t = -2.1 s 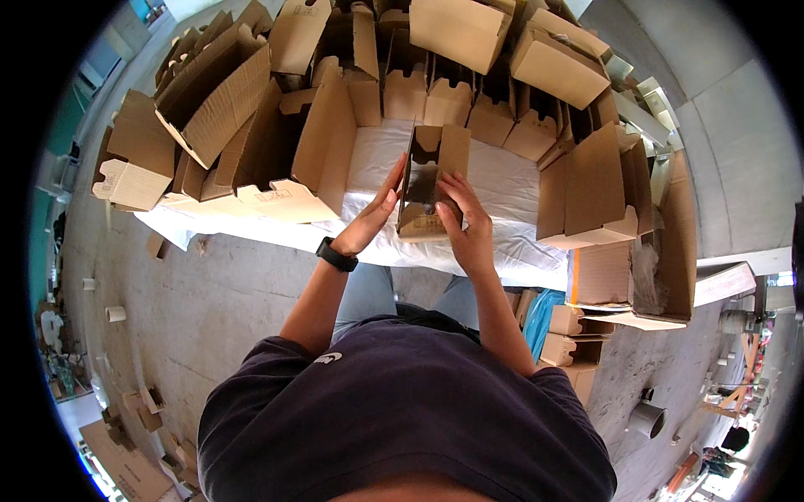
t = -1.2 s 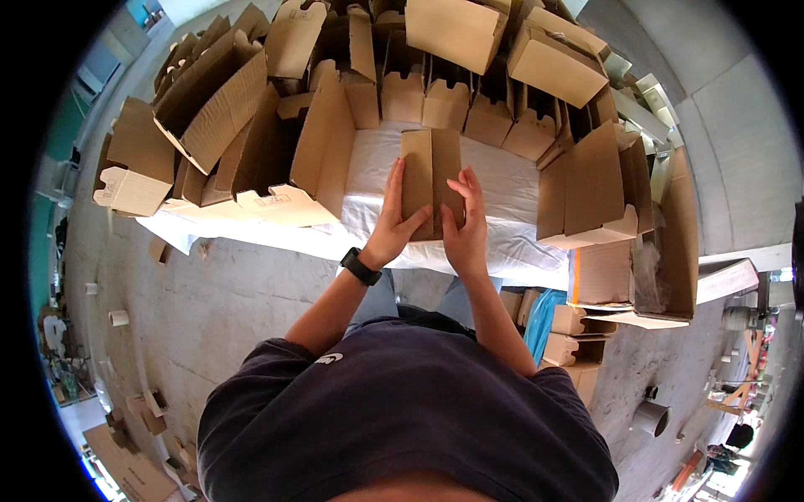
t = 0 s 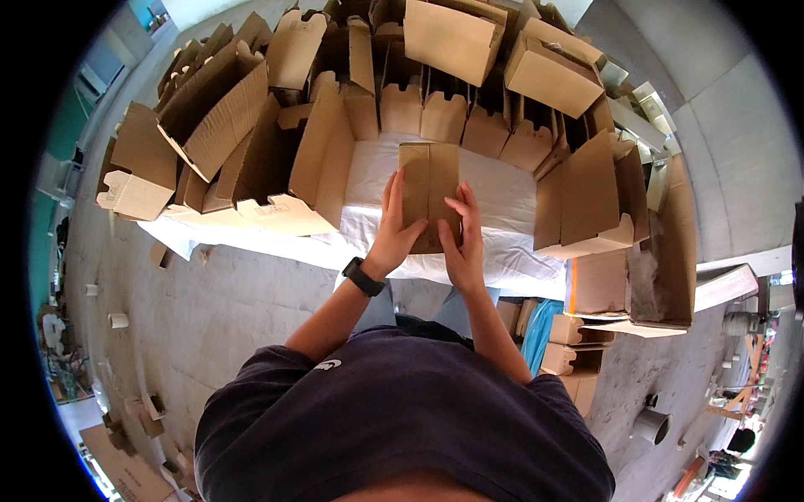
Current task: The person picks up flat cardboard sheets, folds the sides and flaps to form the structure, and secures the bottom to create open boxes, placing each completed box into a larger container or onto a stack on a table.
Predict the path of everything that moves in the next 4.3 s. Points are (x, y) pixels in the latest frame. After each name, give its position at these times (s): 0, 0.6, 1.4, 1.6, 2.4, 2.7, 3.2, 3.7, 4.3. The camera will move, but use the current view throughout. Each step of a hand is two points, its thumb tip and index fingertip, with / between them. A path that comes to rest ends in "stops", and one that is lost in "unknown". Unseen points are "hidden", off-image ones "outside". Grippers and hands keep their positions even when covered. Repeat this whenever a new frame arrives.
small brown cardboard box: (430, 197) (428, 195) (450, 150) (439, 182) (422, 207) (428, 207) (429, 206) (417, 209) (371, 27)
left hand: (419, 223)/(400, 169) (418, 220)/(396, 168) (402, 227)/(396, 172) (398, 251)/(401, 196) (411, 252)/(387, 209) (405, 249)/(387, 223) (404, 246)/(399, 228) (383, 246)/(386, 231) (311, 77)/(321, 72)
right hand: (441, 224)/(447, 201) (441, 226)/(449, 199) (458, 237)/(474, 190) (456, 252)/(463, 203) (432, 268)/(456, 210) (438, 256)/(458, 220) (439, 257)/(455, 227) (437, 260)/(446, 229) (477, 260)/(476, 235)

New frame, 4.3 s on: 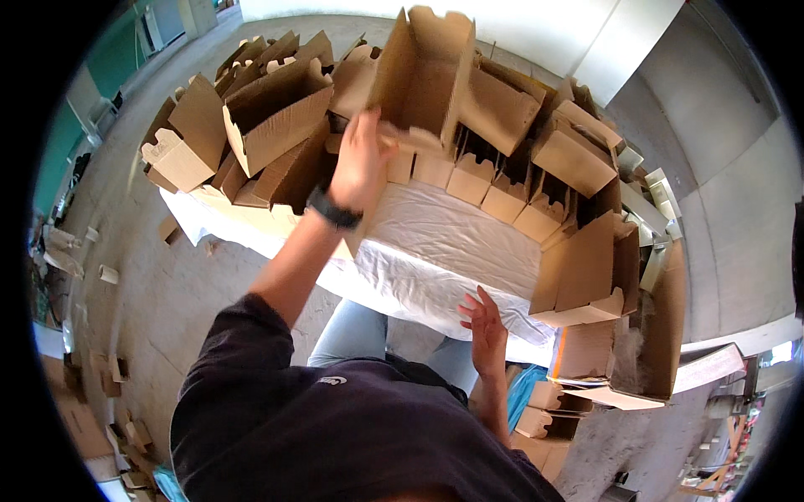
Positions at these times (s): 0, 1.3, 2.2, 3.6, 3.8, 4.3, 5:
small brown cardboard box: hidden hidden hidden (629, 487) (577, 396) (437, 263) (441, 259)
left hand: (364, 114)/(371, 112) (418, 43)/(417, 35) (545, 484)/(568, 484) (430, 319)/(459, 292) (431, 328)/(453, 301) (419, 264)/(417, 241) (441, 277)/(431, 242)
right hand: (475, 311)/(477, 289) (471, 331)/(471, 318) (492, 453)/(492, 452) outside/(586, 501) (590, 447)/(604, 438) (464, 331)/(473, 316) (444, 290)/(460, 262)

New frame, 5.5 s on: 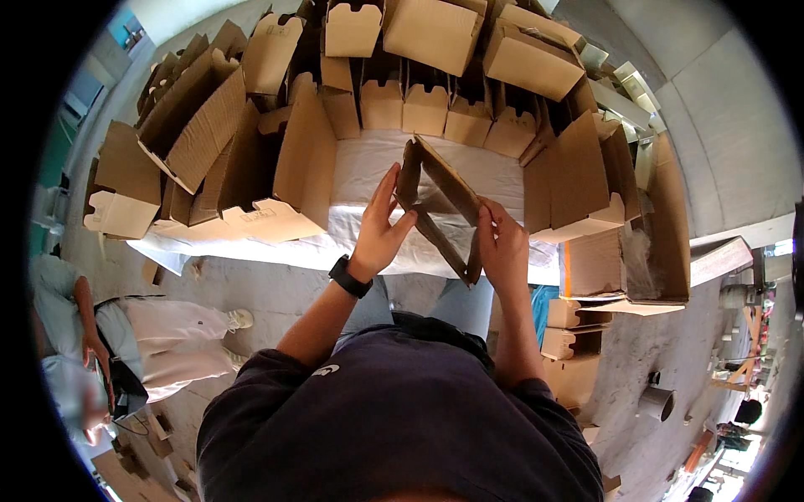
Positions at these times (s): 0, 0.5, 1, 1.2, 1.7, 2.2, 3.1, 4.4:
small brown cardboard box: (442, 207) (445, 205) (436, 195) (436, 190) (445, 193) (454, 193) (436, 183) (451, 188)
left hand: (411, 214)/(396, 166) (391, 197)/(412, 152) (366, 184)/(390, 147) (379, 174)/(379, 135) (443, 235)/(406, 167) (445, 267)/(430, 197) (403, 202)/(385, 144) (380, 235)/(401, 188)
right hand: (484, 211)/(483, 203) (502, 217)/(500, 211) (508, 222)/(511, 212) (508, 212)/(503, 193) (497, 213)/(490, 194) (497, 207)/(489, 190) (455, 239)/(480, 222) (439, 277)/(445, 270)

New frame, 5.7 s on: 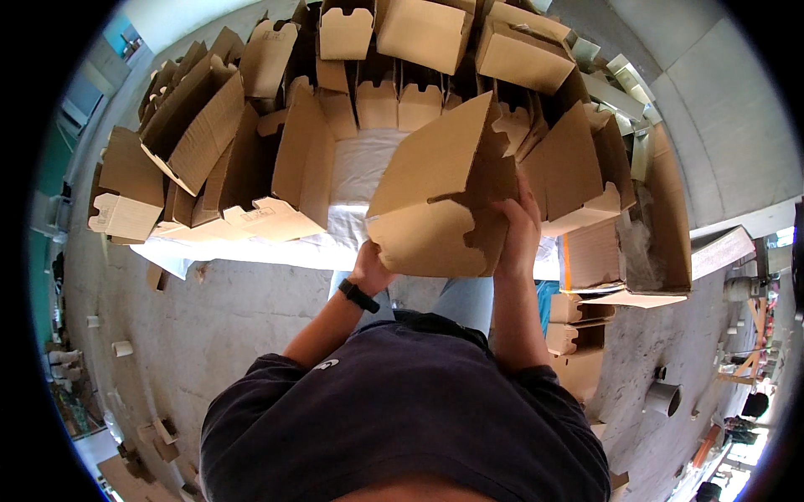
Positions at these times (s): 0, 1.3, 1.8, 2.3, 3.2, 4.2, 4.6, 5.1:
small brown cardboard box: (442, 195) (432, 185) (429, 184) (432, 188) stops
left hand: (367, 234)/(390, 225) (382, 185)/(398, 138) (389, 187)/(400, 138) (388, 186)/(398, 136) (394, 185)/(399, 134) (409, 188)/(409, 147) (418, 187)/(412, 160) (418, 184)/(411, 150)
right hand: (499, 203)/(508, 164) (485, 170)/(481, 139) (475, 163)/(458, 128) (471, 167)/(447, 156) (428, 164)/(428, 141) (449, 158)/(437, 141) (422, 179)/(441, 142) (440, 205)/(445, 172)

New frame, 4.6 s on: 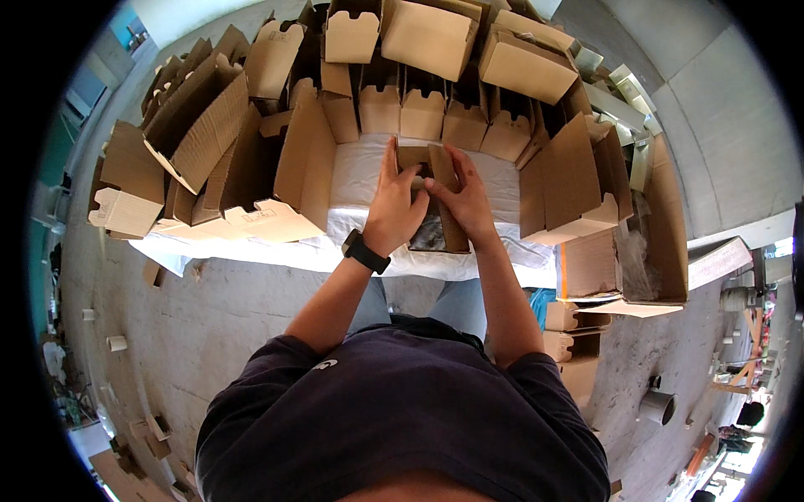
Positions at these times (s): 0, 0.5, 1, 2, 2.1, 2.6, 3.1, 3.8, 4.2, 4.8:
left hand: (421, 192)/(416, 166) (420, 189)/(415, 155) (410, 204)/(396, 162) unknown
right hand: (425, 184)/(445, 148) (442, 211)/(447, 179) (446, 211)/(453, 192) (444, 267)/(454, 198) (445, 268)/(453, 198) (444, 269)/(453, 200) (445, 266)/(454, 202) (450, 227)/(453, 202) (447, 223)/(459, 197) (444, 224)/(461, 196)

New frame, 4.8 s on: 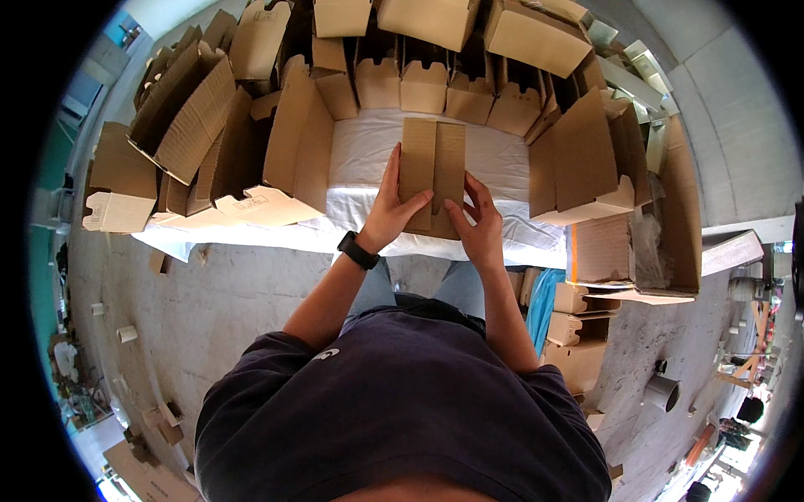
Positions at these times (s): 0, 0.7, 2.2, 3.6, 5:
small brown cardboard box: (432, 178) (432, 177) (420, 156) (420, 158) (409, 164)
left hand: (429, 195)/(399, 144) (425, 194)/(400, 141) (428, 213)/(357, 169) (408, 206)/(356, 159) (393, 214)/(347, 164)
right hand: (447, 204)/(466, 173) (452, 202)/(465, 173) (436, 247)/(437, 200) (439, 247)/(439, 209) (461, 193)/(467, 149)

